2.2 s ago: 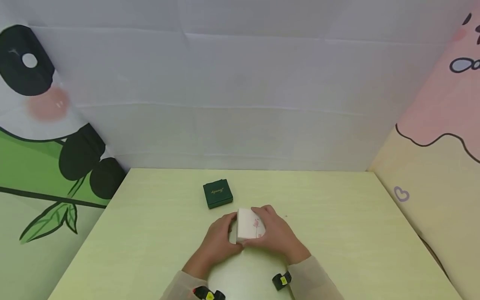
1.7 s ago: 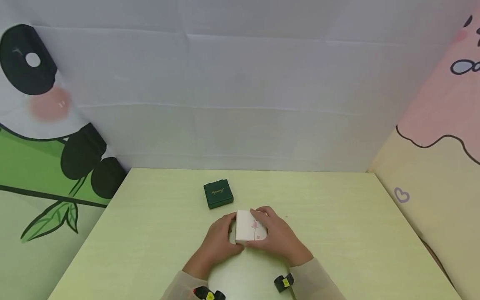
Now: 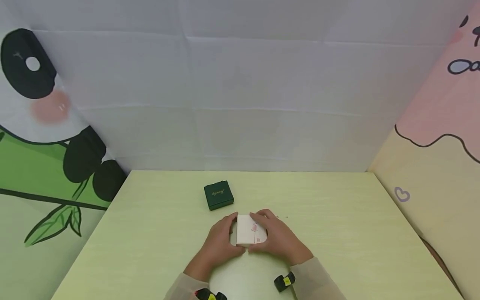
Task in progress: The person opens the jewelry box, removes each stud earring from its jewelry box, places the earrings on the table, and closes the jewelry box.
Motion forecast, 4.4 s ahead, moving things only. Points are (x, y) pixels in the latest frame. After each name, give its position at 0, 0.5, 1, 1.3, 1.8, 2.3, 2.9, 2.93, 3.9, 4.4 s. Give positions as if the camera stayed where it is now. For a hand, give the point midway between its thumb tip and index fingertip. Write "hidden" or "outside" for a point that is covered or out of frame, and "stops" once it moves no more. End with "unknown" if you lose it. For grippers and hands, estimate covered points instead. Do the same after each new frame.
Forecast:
white jewelry box with pink flower print: (251, 230) (252, 230) (252, 230) (253, 224) (257, 206) (256, 201) (253, 196) (253, 196) (257, 192) (259, 190)
left hand: (234, 228) (235, 228) (236, 229) (237, 221) (242, 205) (241, 201) (240, 200) (240, 201) (214, 199) (204, 198)
right hand: (242, 229) (252, 227) (249, 229) (251, 222) (253, 204) (252, 199) (251, 196) (251, 197) (226, 194) (214, 196)

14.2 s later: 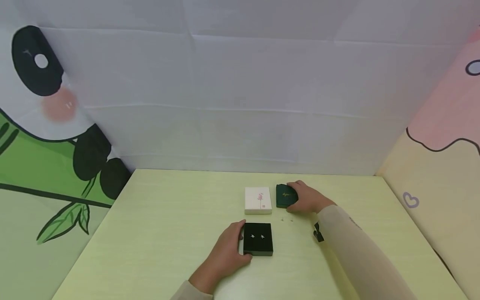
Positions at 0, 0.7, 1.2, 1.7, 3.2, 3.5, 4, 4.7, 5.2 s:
small silver stud earring: (263, 237) (263, 237) (263, 237) hidden (264, 230) (264, 230) (266, 231) (288, 218) (293, 218)
right hand: (280, 196) (283, 192) (280, 200) (259, 223) (258, 231) (258, 231) (260, 231) (282, 218) (288, 217)

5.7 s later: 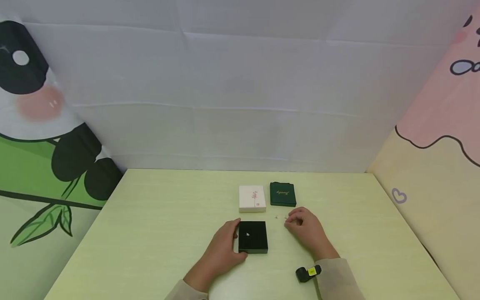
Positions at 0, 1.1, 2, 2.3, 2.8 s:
right hand: (279, 223) (276, 219) (241, 229) (237, 233) (236, 235)

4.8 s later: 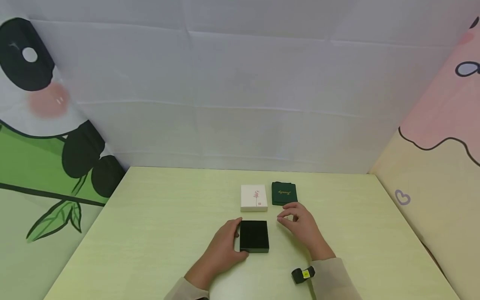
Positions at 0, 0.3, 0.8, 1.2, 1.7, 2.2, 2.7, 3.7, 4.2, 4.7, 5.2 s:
green jewelry box lid with gold lettering: (284, 193) (284, 193) (284, 193) (284, 193) (284, 193) (284, 193) (284, 193) (284, 193) (284, 193) (282, 202) (282, 201)
right hand: (271, 218) (271, 219) (270, 220) (271, 221) (269, 221) (273, 219) (276, 213) (280, 187) (278, 186) (271, 199) (271, 199)

